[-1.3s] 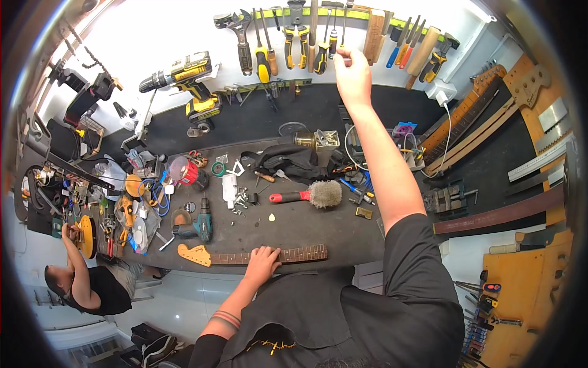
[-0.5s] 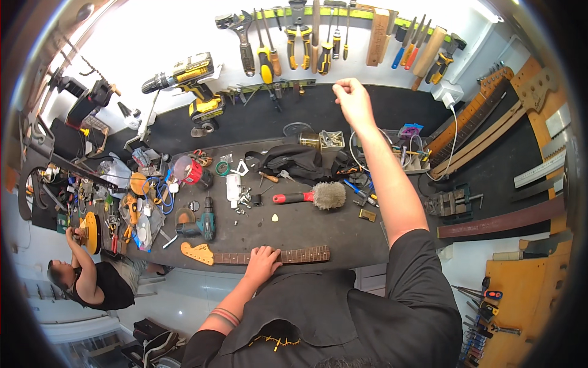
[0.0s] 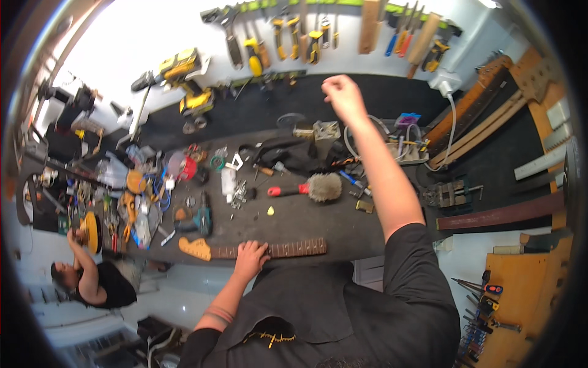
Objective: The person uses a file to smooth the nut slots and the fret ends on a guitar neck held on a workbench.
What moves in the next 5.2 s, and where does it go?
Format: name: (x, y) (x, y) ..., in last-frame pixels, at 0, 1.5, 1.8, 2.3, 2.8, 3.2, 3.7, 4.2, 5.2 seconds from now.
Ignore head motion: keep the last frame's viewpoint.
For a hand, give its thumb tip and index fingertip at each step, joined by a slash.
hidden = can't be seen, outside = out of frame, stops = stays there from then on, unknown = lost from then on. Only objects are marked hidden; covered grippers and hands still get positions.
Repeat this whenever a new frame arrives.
guitar neck with maple headstock: (254, 250) (247, 253) (247, 253) (247, 253) (247, 253) (247, 253) (236, 255) stops
small file with wooden handle: (261, 168) (265, 173) (287, 201) (292, 228) (264, 243) (193, 239) (203, 257) (208, 264) (209, 267)
left hand: (268, 258)/(267, 244) (254, 274)/(252, 263) (274, 250)/(277, 244) (291, 234)/(293, 239) (255, 251)/(260, 257) (192, 239)/(199, 236) (200, 255)/(212, 252) (205, 265)/(213, 262) (207, 269)/(214, 264)
right hand: (322, 83)/(323, 82) (275, 175)/(277, 169) (304, 208)/(299, 207) (294, 231)/(293, 229) (269, 235)/(270, 238) (261, 253)/(262, 256) (231, 262)/(222, 253) stops

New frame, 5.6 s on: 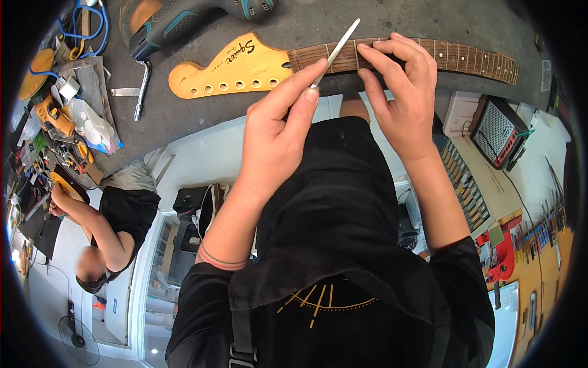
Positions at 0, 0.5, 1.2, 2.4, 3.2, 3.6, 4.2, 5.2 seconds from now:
guitar neck with maple headstock: (352, 55) (359, 54) (368, 54) (382, 53) (394, 53) (394, 52) (392, 52) (404, 50)
small file with wooden handle: (319, 79) (347, 53) (340, 96) (373, 56) (392, 57) (401, 87) (413, 90) (440, 74)
left hand: (315, 91)/(320, 61) (334, 82)/(340, 50) (333, 110)/(339, 80) (370, 78)/(376, 45) (389, 74)/(393, 46) (400, 103)/(398, 73) (409, 102)/(410, 77) (435, 93)/(438, 65)
right hand: (365, 69)/(360, 49) (365, 72)/(358, 49) (386, 70)/(383, 48) (405, 69)/(400, 45) (419, 71)/(417, 46) (433, 71)/(429, 50) (442, 71)/(444, 49) (457, 72)/(461, 53)

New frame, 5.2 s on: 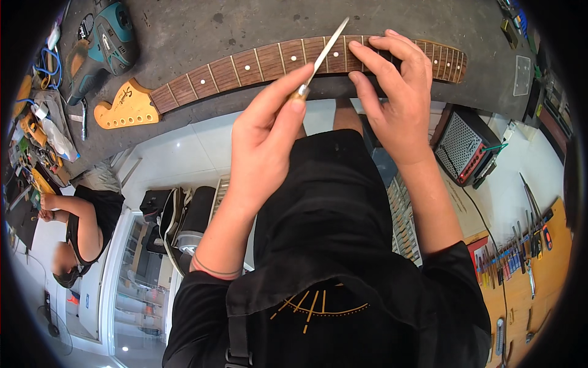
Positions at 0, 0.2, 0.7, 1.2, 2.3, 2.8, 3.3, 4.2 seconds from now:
guitar neck with maple headstock: (283, 60) (283, 60) (288, 58) (289, 58) (304, 56) (305, 56) (306, 56) (320, 53)
small file with wooden handle: (308, 81) (311, 89) (325, 84) (338, 69) (368, 69) (378, 67) (397, 57) (417, 51)
left hand: (300, 106)/(307, 70) (305, 107)/(313, 76) (315, 102)/(321, 70) (333, 90)/(339, 59) (361, 91)/(364, 59) (371, 87)/(375, 56) (388, 79)/(397, 47) (401, 81)/(409, 51)
right hand: (358, 74)/(350, 47) (362, 73)/(355, 49) (371, 74)/(373, 37) (386, 74)/(385, 48) (403, 76)/(407, 51) (410, 76)/(412, 54) (415, 76)/(421, 55) (423, 78)/(431, 57)

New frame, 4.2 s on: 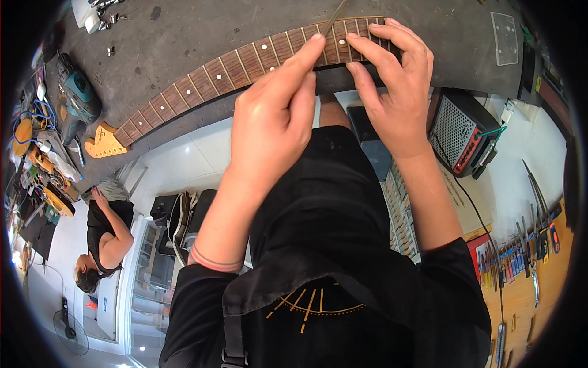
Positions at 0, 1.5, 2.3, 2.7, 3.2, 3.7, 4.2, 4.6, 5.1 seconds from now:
small file with wooden handle: (323, 37) (353, 35) (341, 54) (364, 36) (356, 81) (339, 33) (410, 54) (426, 59) (420, 49)
left hand: (309, 77)/(312, 40) (335, 75)/(340, 41) (340, 79)/(338, 43) (347, 79)/(349, 46) (350, 96)/(345, 67) (340, 55)/(333, 22) (400, 73)/(397, 59) (195, 55)/(187, 45) (187, 58)/(185, 45)
right hand: (352, 64)/(347, 37) (362, 66)/(367, 34) (364, 63)/(371, 35) (370, 61)/(377, 36) (379, 54)/(387, 29) (385, 52)/(387, 22) (421, 80)/(402, 43) (436, 66)/(416, 46) (432, 65)/(417, 41)

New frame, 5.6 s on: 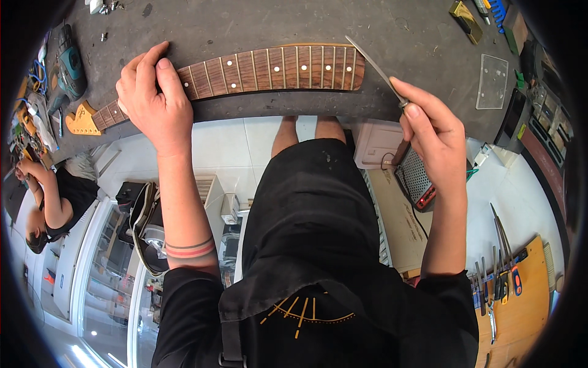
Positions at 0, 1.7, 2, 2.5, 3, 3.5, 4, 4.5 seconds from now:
small file with wooden handle: (394, 89) (364, 75) (356, 81) (354, 63) (351, 70) (356, 89) (342, 85) (320, 74)
right hand: (406, 107)/(391, 81) (380, 107)/(370, 74) (372, 115)/(360, 82) (384, 98)/(367, 65) (375, 102)/(361, 66) (369, 116)/(357, 82) (357, 113)/(344, 81) (344, 104)/(324, 70)

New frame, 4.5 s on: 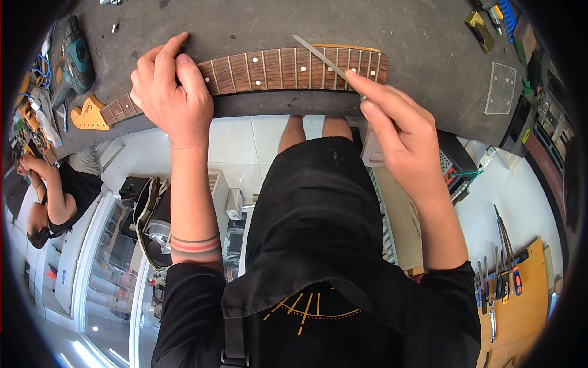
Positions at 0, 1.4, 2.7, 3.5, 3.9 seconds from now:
guitar neck with maple headstock: (217, 76) (253, 74) (226, 78) stops
small file with wooden handle: (344, 75) (371, 92) (371, 95) (338, 67) (357, 97)
left hand: (184, 56)/(187, 36) (215, 45)/(220, 34) (169, 41)/(167, 24) stops
right hand: (365, 106)/(348, 72) (384, 112)/(369, 81) (379, 121)/(374, 92) (358, 99)/(347, 69) (364, 121)/(358, 94)

